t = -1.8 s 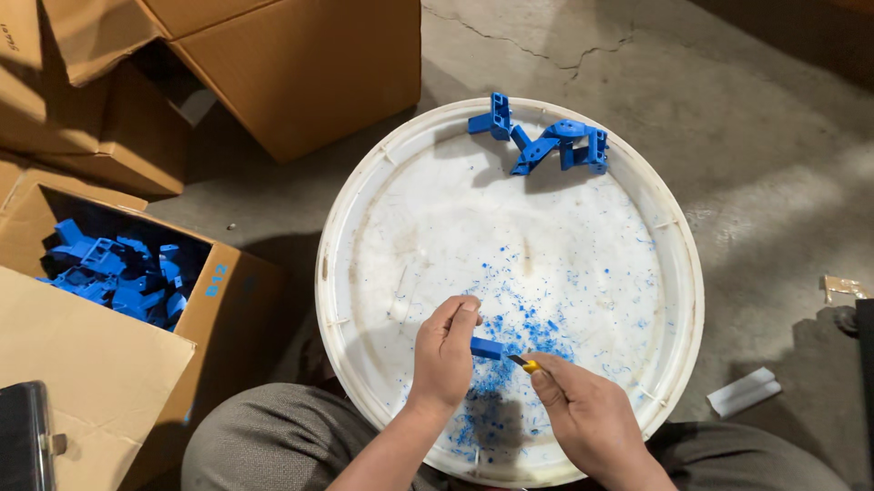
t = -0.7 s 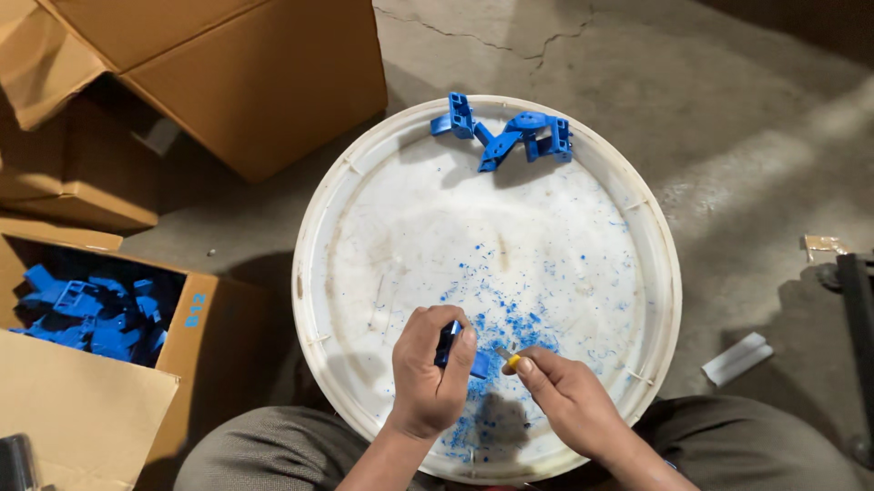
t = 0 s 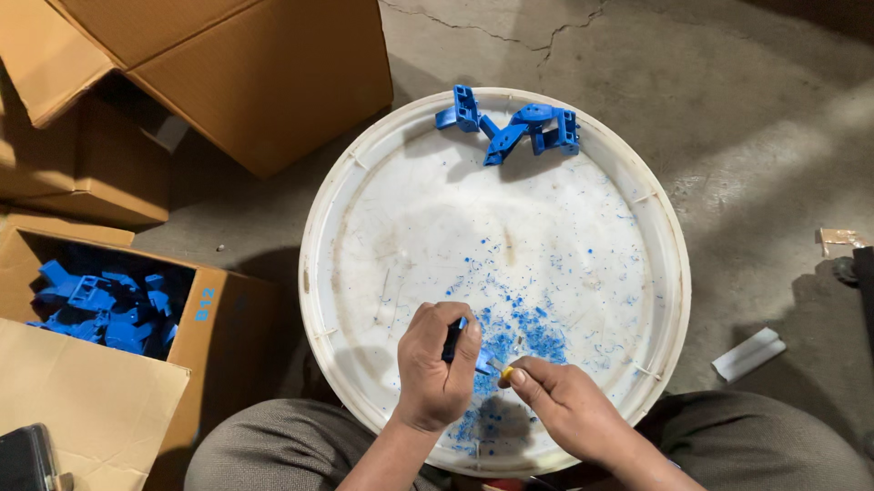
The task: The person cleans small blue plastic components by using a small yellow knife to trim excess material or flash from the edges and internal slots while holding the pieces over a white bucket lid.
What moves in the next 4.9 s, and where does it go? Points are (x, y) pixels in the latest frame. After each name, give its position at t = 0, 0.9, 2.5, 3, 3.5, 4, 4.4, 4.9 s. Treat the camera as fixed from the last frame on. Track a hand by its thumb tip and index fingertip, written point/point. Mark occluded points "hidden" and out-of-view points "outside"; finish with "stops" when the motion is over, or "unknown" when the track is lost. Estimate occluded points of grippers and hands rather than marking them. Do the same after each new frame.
small yellow knife: (505, 372) (535, 360) hidden (545, 372) (533, 357) (536, 370) (545, 379) (541, 382)
blue plastic component: (464, 349) (493, 364) hidden hidden hidden hidden hidden hidden
blue plastic component: (462, 110) (462, 110) (461, 136) (506, 399) (501, 371) (508, 386) stops
left hand: (474, 322)/(473, 318) (470, 325)/(489, 329) (471, 164)/(452, 139) (482, 378)/(488, 363) (493, 358)/(503, 346) (504, 343)/(509, 359) (500, 339)/(501, 357) (508, 342)/(504, 350)
right hand: (513, 374)/(506, 382) (498, 382)/(516, 365) unknown

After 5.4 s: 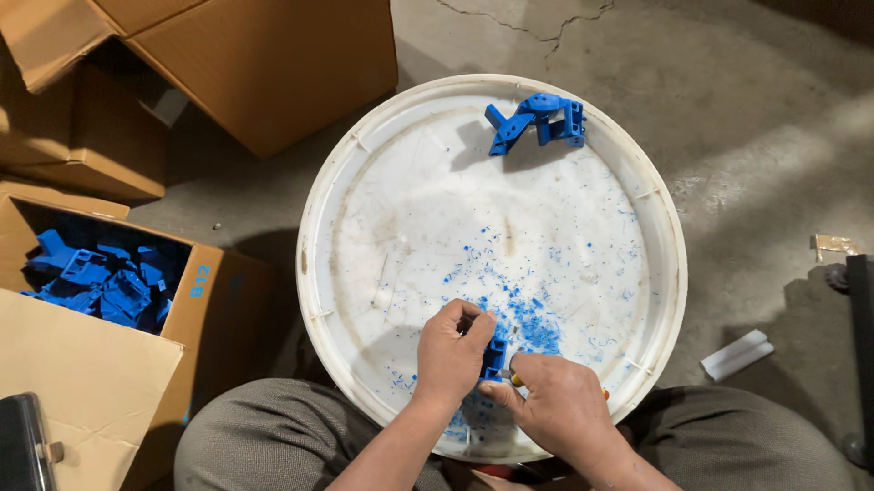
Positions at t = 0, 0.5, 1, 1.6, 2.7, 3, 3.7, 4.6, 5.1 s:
small yellow knife: (516, 379) (521, 381) (541, 351) (533, 361) (530, 382) (531, 359) (518, 382) (533, 365) (534, 375)
blue plastic component: (493, 359) (494, 351) (500, 370) (502, 375) (502, 365) (498, 360) (506, 358) (499, 344) (499, 344)
left hand: (491, 316)/(488, 324) (487, 308)/(486, 320) (484, 323)/(500, 346) (489, 324)/(502, 348) (493, 322)/(488, 357) (479, 317)/(484, 352) (490, 319)/(484, 352) (499, 350)/(496, 342) (501, 350)/(496, 343)
right hand: (485, 389)/(525, 382) (491, 382)/(527, 384) (509, 373)/(530, 352) (499, 384)/(537, 370) (498, 383)/(537, 396) (499, 381)/(530, 367) (494, 383)/(529, 383) (500, 376)/(536, 374) (500, 374)/(540, 387)

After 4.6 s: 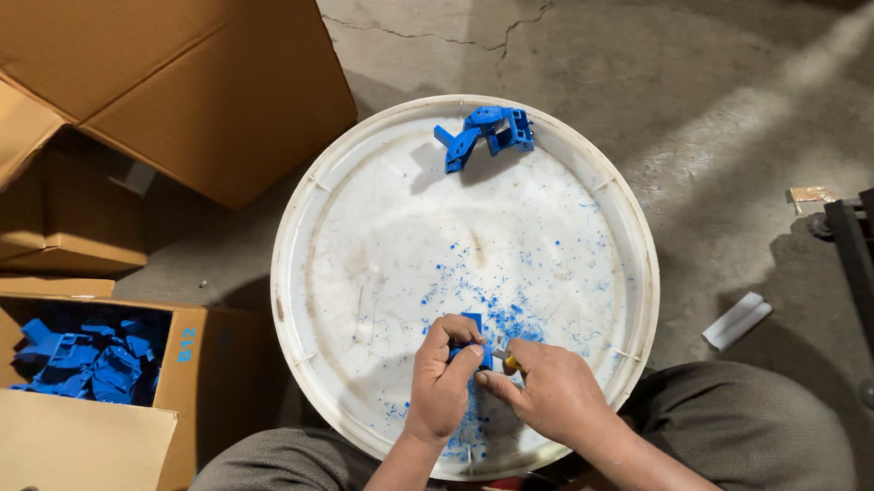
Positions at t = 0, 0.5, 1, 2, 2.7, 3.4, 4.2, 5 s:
small yellow knife: (511, 361) (515, 370) (515, 354) (502, 361) (502, 365) (501, 373) (500, 367) (505, 380)
blue plastic component: (474, 346) (473, 346) (477, 359) (477, 369) (476, 362) stops
left hand: (475, 352)/(470, 345) (476, 352)/(471, 346) (471, 326)/(474, 347) (469, 321)/(471, 352) (466, 318)/(469, 348) (464, 317)/(465, 348) (462, 317)/(465, 348) (457, 313)/(458, 345)
right hand: (479, 378)/(516, 370) (480, 375)/(523, 382) (484, 376)/(520, 362) (470, 410)/(505, 364) (471, 401)/(502, 368) stops

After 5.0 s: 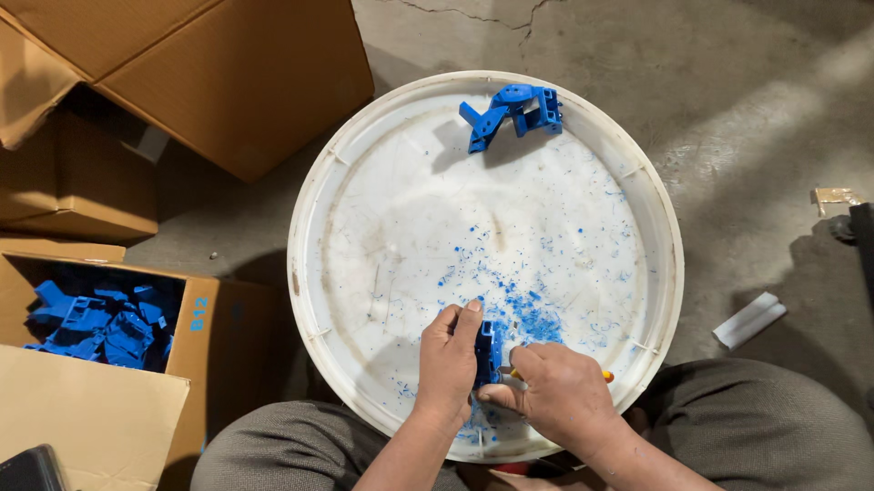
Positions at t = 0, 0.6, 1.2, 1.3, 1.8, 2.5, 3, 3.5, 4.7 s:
small yellow knife: (519, 374) (520, 351) (520, 355) (519, 354) (518, 356) (528, 341) (519, 336) (503, 364) (512, 351)
blue plastic component: (488, 353) (478, 337) (478, 335) (478, 335) (478, 331) (493, 352) (496, 366) (480, 347) (477, 338)
left hand: (474, 303)/(474, 336) (448, 309)/(455, 310) (452, 309)/(457, 310) (451, 308)/(457, 309) (452, 304)/(458, 303) (480, 307)/(487, 323) (493, 318)/(494, 333) (468, 300)/(472, 318) (462, 297)/(469, 319)
right hand: (483, 394)/(523, 373) (487, 370)/(525, 358) (488, 363)/(524, 360) (487, 361)/(524, 361) (487, 361)/(523, 369) (536, 328)/(533, 337) (517, 336)/(524, 342) (505, 362)/(511, 365) (487, 372)/(512, 351)

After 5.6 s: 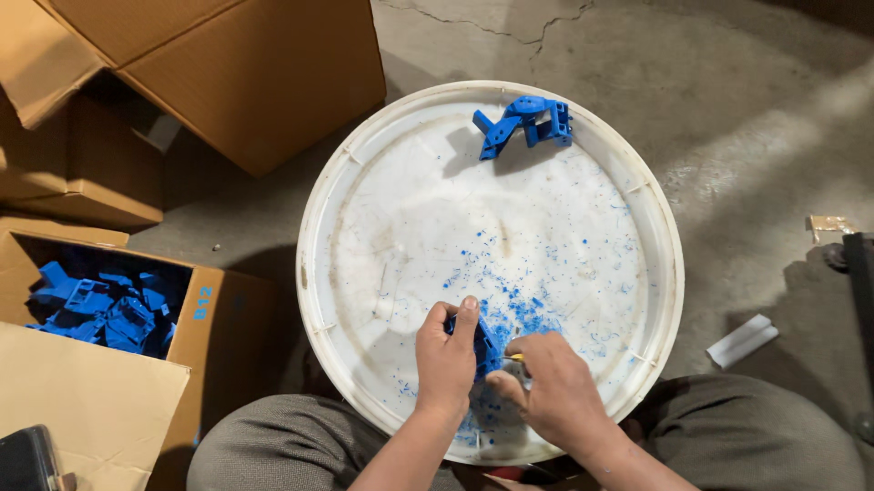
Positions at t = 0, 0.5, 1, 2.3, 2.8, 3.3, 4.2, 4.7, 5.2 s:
small yellow knife: (518, 357) (529, 363) (530, 368) (527, 354) (518, 364) (519, 364) (511, 391) (514, 367) (515, 381)
blue plastic component: (482, 345) (486, 355) (487, 353) (492, 365) (492, 377) stops
left hand: (472, 301)/(474, 326) (486, 308)/(481, 333) (488, 306)/(483, 332) (489, 320)/(493, 316) (496, 330)/(500, 323) (496, 332)/(499, 325) (494, 327)/(494, 322) (499, 332)/(496, 320) (500, 333)/(499, 325)
right hand: (493, 379)/(511, 354) (488, 391)/(514, 363) (486, 393)/(526, 379) (503, 372)/(513, 358) (482, 417)/(515, 366) (481, 414)/(515, 367) (482, 405)/(518, 396) (480, 409)/(518, 373) (480, 406)/(524, 394)

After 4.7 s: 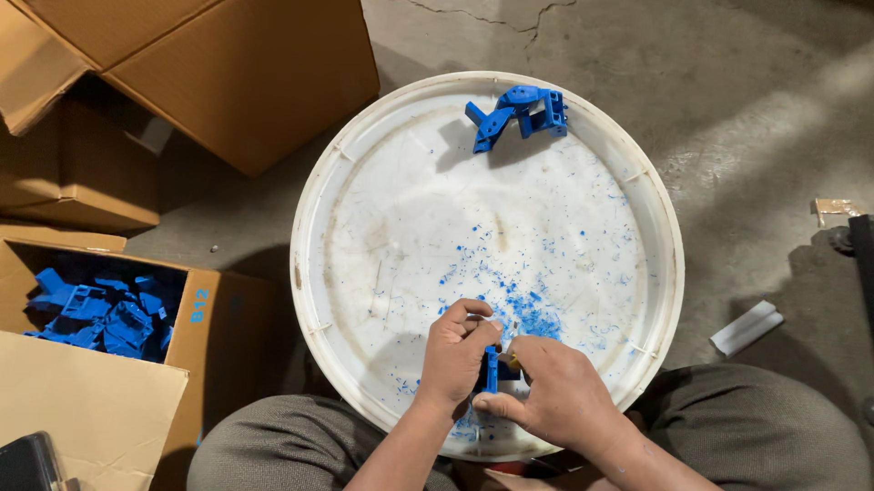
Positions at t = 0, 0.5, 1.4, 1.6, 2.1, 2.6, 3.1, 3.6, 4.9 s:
small yellow knife: (512, 360) (514, 375) (517, 374) (517, 375) (516, 386) (519, 375) (522, 362) (525, 350) (523, 371)
left hand: (497, 325)/(494, 314) (498, 326)/(497, 318) (493, 322)/(489, 318) (493, 321)/(489, 316) (493, 323)/(489, 316) (476, 299)/(476, 302) (466, 306)/(477, 318) (465, 329)/(478, 337) (492, 328)/(501, 346)
right hand: (479, 404)/(516, 366) (479, 400)/(524, 387) (481, 396)/(518, 380) (482, 394)/(519, 379) (480, 396)/(520, 389) (483, 375)/(502, 374) (514, 324)/(505, 328) (534, 361)/(521, 343) (491, 417)/(525, 370)

